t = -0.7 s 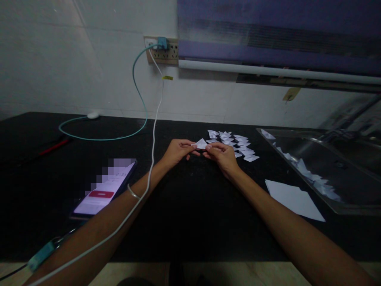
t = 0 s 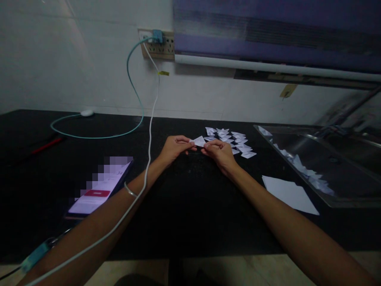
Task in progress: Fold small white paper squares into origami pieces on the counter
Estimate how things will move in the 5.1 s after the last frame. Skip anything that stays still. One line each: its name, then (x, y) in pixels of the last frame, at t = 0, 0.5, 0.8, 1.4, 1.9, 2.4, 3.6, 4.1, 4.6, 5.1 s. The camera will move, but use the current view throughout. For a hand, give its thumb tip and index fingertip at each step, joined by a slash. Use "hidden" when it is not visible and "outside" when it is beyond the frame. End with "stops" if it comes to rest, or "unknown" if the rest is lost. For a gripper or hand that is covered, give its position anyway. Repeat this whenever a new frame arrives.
small white folded origami paper: (199, 142) (199, 142) (200, 139) (199, 140) (191, 146) (193, 145) (194, 147) (195, 145) (190, 139) (193, 141)
left hand: (197, 144)/(193, 144) (195, 144)/(185, 138) (197, 143)/(191, 138) (199, 141)/(197, 147) (192, 140)/(189, 141) (195, 144)/(193, 140) (195, 151)/(192, 142) (197, 150)/(197, 144) (195, 139)/(191, 143) (198, 141)/(195, 145)
right hand: (204, 146)/(207, 146) (203, 146)/(211, 141) (204, 143)/(212, 141) (203, 144)/(206, 144) (201, 146)/(199, 145) (197, 151)/(196, 150) (199, 154)/(197, 148) (202, 152)/(205, 148) (203, 145)/(202, 146) (199, 148)/(197, 146)

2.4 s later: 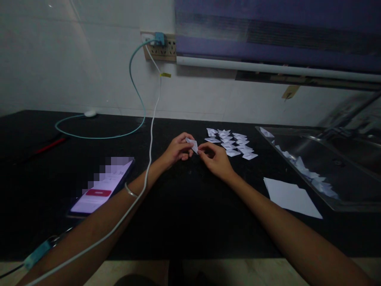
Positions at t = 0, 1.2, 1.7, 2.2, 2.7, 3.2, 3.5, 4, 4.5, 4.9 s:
small white folded origami paper: (193, 145) (194, 148) (196, 146) (191, 140) (193, 142) (198, 141) (195, 147) (195, 148) (196, 151) (199, 151)
left hand: (196, 145)/(193, 141) (195, 152)/(193, 143) (197, 151)/(197, 145) (195, 139)/(191, 144) (199, 142)/(195, 146) (202, 141)/(202, 142) (198, 139)/(198, 148) (201, 140)/(195, 154) (200, 142)/(199, 158) (201, 152)/(198, 159)
right hand: (198, 152)/(196, 151) (199, 155)/(198, 148) (202, 152)/(205, 149) (203, 145)/(202, 147) (199, 149)/(197, 147) (203, 148)/(201, 150) (196, 155)/(194, 161) (199, 148)/(199, 152) (197, 149)/(198, 153) (197, 153)/(199, 156)

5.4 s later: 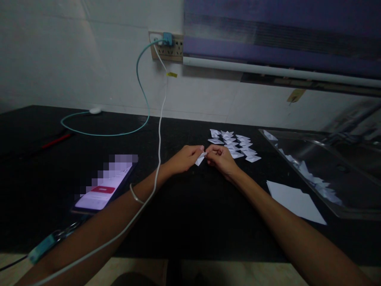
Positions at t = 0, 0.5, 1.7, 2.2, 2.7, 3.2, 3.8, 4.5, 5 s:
left hand: (204, 150)/(200, 161) (203, 148)/(201, 154) (206, 150)/(202, 156) (201, 154)/(204, 156) (201, 154)/(204, 154) (205, 159)/(208, 157) (205, 156)/(205, 151) (205, 141)/(203, 163) (209, 150)/(201, 163)
right hand: (204, 155)/(206, 156) (205, 149)/(207, 149) (203, 149)/(205, 151) (205, 149)/(208, 153) (205, 148)/(207, 151) (203, 148)/(204, 149) (203, 150)/(205, 147) (204, 150)/(204, 150) (206, 146)/(205, 149)

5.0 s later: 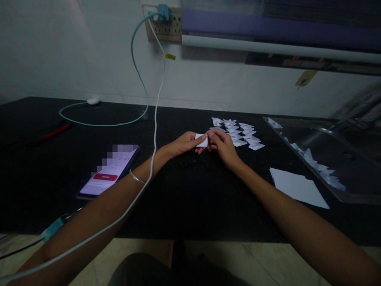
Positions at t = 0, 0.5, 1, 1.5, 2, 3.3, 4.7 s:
small white folded origami paper: (202, 141) (202, 143) (209, 134) (209, 134) (206, 134) stops
left hand: (211, 137)/(203, 150) (205, 129)/(202, 152) (209, 143)/(207, 131) (207, 136)/(206, 136) (204, 136)/(202, 134) (204, 140)/(203, 139) (207, 135)/(203, 141)
right hand: (208, 133)/(206, 137) (204, 137)/(206, 140) (214, 130)/(216, 131) (211, 136)/(213, 131) (208, 139)/(210, 135) (205, 140)/(206, 140) (207, 135)/(209, 132)

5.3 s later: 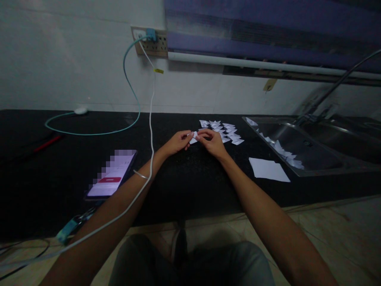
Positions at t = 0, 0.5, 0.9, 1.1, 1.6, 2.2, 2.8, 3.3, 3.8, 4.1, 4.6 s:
left hand: (197, 135)/(193, 142) (197, 136)/(191, 144) (200, 139)/(192, 144) (199, 141)/(192, 145) (195, 134)/(190, 143) (195, 137)/(195, 136) (194, 135)/(195, 133) (192, 134)/(194, 132) (192, 134)/(192, 133) (195, 136)/(195, 133) (193, 136)/(194, 135)

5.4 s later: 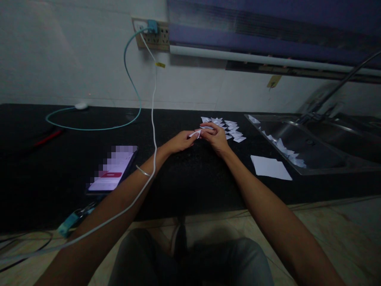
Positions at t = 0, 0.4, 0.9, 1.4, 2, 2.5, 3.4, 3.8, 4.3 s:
left hand: (200, 135)/(200, 143) (200, 135)/(196, 145) (199, 132)/(196, 143) (199, 133)/(192, 145) (199, 131)/(196, 146) (198, 130)/(198, 142) (199, 128)/(201, 140) stops
right hand: (200, 131)/(200, 126) (198, 131)/(198, 135) (198, 132)/(198, 133) (196, 135)/(198, 136) (199, 131)/(200, 139) (197, 133)/(197, 131) (195, 134)/(192, 136) (195, 137)/(195, 139) (196, 136)/(193, 139)

